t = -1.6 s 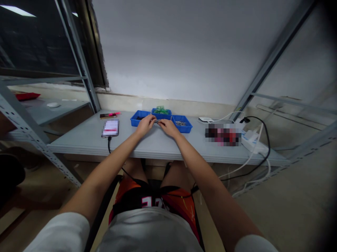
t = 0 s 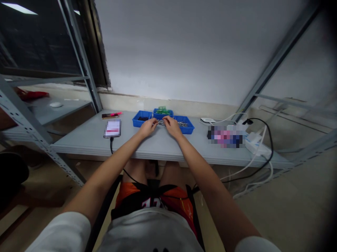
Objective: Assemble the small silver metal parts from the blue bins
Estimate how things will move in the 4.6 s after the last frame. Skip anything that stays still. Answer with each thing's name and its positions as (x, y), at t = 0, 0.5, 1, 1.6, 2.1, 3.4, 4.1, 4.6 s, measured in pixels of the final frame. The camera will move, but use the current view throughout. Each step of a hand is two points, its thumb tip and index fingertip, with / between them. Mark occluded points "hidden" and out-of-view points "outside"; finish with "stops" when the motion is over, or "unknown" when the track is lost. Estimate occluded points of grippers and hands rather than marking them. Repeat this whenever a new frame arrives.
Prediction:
right hand: (164, 120)/(161, 120) (164, 120)/(161, 120) (164, 120)/(161, 121) (164, 121)/(161, 121) (163, 123)/(160, 123) (161, 126)/(159, 127) (162, 121)/(160, 122) (162, 122)/(160, 124)

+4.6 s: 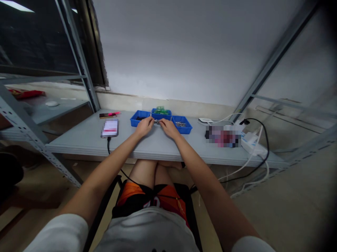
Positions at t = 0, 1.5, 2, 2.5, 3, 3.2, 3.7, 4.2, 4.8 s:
right hand: (160, 122)/(158, 124) (161, 121)/(159, 122) (161, 122)/(159, 124) (160, 123)/(159, 124) (160, 122)/(159, 125) (160, 123)/(159, 122) (161, 122)/(160, 122) (162, 124)/(158, 124) (174, 117)/(174, 113)

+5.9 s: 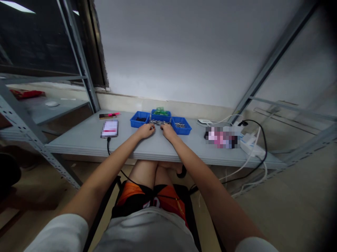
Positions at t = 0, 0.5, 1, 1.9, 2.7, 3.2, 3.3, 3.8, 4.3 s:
right hand: (164, 129)/(160, 129) (160, 127)/(158, 127) (157, 127)/(154, 126) (157, 128)/(154, 128) (159, 124)/(157, 124) (158, 126)/(155, 127) (158, 126)/(155, 126) (159, 123)/(157, 124) (158, 123)/(157, 124)

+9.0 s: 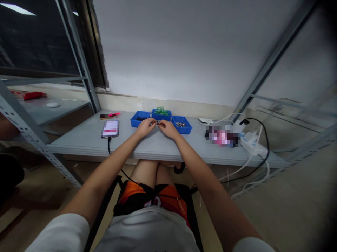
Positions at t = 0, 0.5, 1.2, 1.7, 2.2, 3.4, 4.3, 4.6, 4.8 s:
left hand: (157, 124)/(157, 124) (156, 124)/(157, 124) (156, 123)/(156, 123) (149, 119)/(150, 118) (155, 131)/(156, 131) (156, 127)/(157, 127) stops
right hand: (159, 125)/(157, 125) (159, 124)/(158, 124) (159, 127)/(157, 126) (162, 129)/(159, 129) (167, 129)/(163, 129) (158, 127)/(156, 126) (158, 130)/(157, 131) (159, 126)/(158, 127) (158, 125)/(157, 125)

